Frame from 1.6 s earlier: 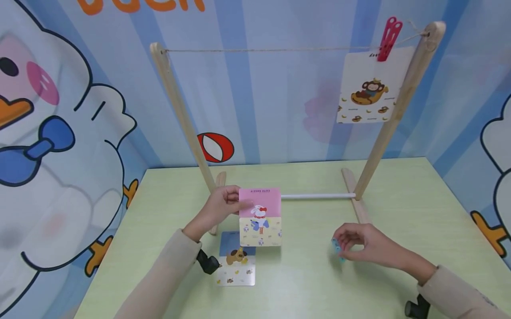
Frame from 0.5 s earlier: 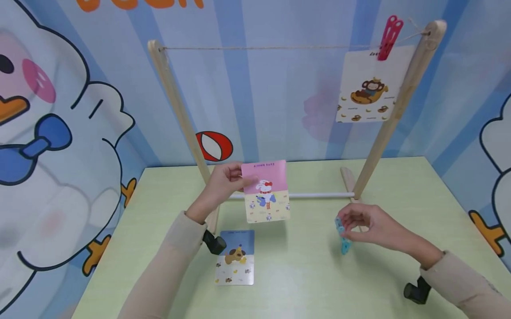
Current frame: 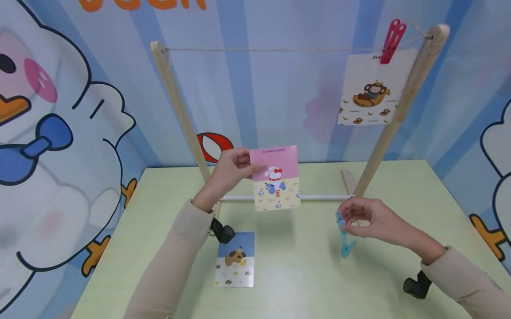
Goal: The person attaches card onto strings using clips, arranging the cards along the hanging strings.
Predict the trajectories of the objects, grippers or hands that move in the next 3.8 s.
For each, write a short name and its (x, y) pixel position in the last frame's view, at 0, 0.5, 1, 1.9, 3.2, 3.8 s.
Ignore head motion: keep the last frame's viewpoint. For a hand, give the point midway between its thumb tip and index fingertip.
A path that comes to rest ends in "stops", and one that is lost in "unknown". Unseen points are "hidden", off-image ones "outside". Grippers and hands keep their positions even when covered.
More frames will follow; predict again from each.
pink and yellow rabbit card: (275, 177) (281, 164) (288, 151) (300, 137) (304, 114) (308, 104)
light blue clothespin: (341, 222) (344, 209) (346, 194) (351, 170) (354, 123) (356, 99)
left hand: (264, 162) (267, 149) (273, 138) (284, 123) (290, 101) (294, 90)
right hand: (335, 217) (338, 205) (339, 192) (346, 168) (350, 125) (353, 102)

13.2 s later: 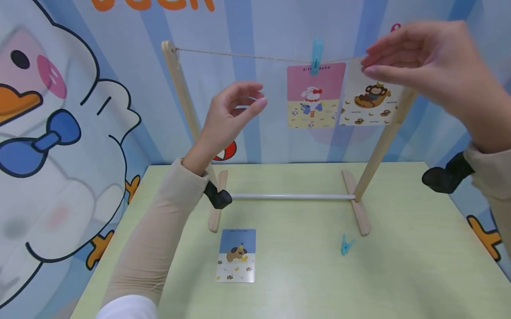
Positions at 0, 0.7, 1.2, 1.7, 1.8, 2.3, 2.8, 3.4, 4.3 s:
left hand: (262, 101) (251, 127) (242, 149) (233, 171) (232, 175) (230, 192) (230, 204) (232, 215) (233, 222)
right hand: (362, 72) (359, 111) (355, 148) (357, 174) (356, 180) (355, 197) (354, 210) (351, 222) (346, 230)

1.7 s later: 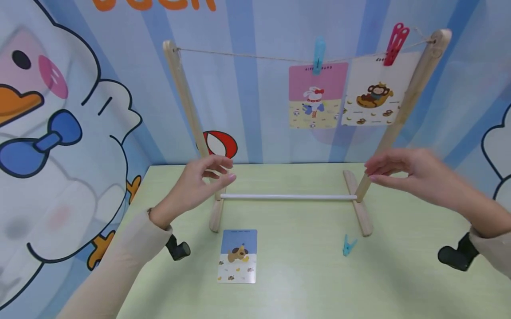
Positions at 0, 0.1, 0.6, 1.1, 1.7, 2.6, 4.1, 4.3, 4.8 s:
left hand: (235, 171) (234, 175) (231, 192) (231, 204) (233, 215) (234, 223) (236, 233) stops
right hand: (359, 174) (358, 180) (357, 197) (356, 211) (353, 222) (348, 231) (343, 235) stops

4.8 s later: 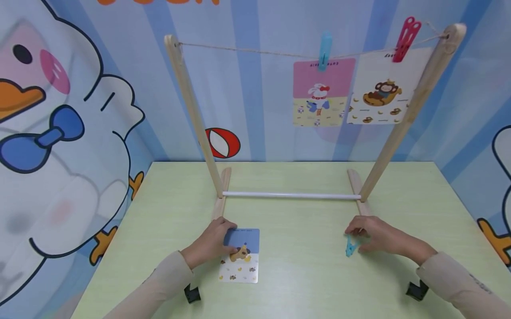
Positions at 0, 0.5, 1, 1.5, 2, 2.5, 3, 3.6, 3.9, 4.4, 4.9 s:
blue and white dog card: (240, 255) (241, 257) (241, 257) (241, 257) (241, 255) (241, 255) (240, 252) (242, 247) (244, 245) (244, 241) (243, 230)
light blue clothespin: (351, 246) (351, 247) (351, 246) (351, 245) (351, 244) (351, 242) (349, 241) (350, 239) (350, 240) (350, 238) (347, 231)
left hand: (239, 231) (240, 233) (240, 234) (240, 234) (241, 231) (240, 230) (237, 225) (234, 226) (234, 225) (235, 222) (235, 213)
right hand: (344, 235) (344, 236) (344, 236) (345, 235) (347, 236) (345, 235) (345, 235) (346, 233) (346, 233) (346, 231) (343, 224)

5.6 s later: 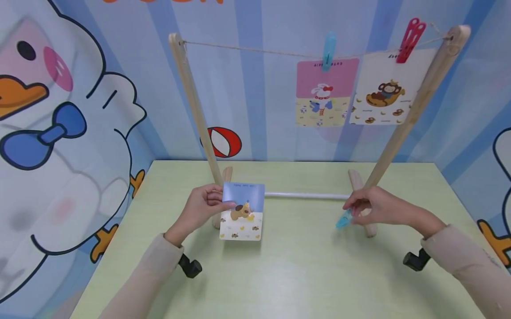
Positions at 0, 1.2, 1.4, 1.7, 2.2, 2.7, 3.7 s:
blue and white dog card: (243, 212) (244, 182) (244, 178) (244, 172) (242, 162) (243, 152) (243, 132)
light blue clothespin: (346, 218) (342, 191) (341, 190) (339, 186) (335, 181) (331, 178) (326, 162)
left hand: (234, 196) (233, 171) (233, 168) (232, 162) (230, 153) (231, 144) (232, 127)
right hand: (339, 212) (337, 187) (336, 185) (334, 182) (330, 177) (326, 175) (322, 159)

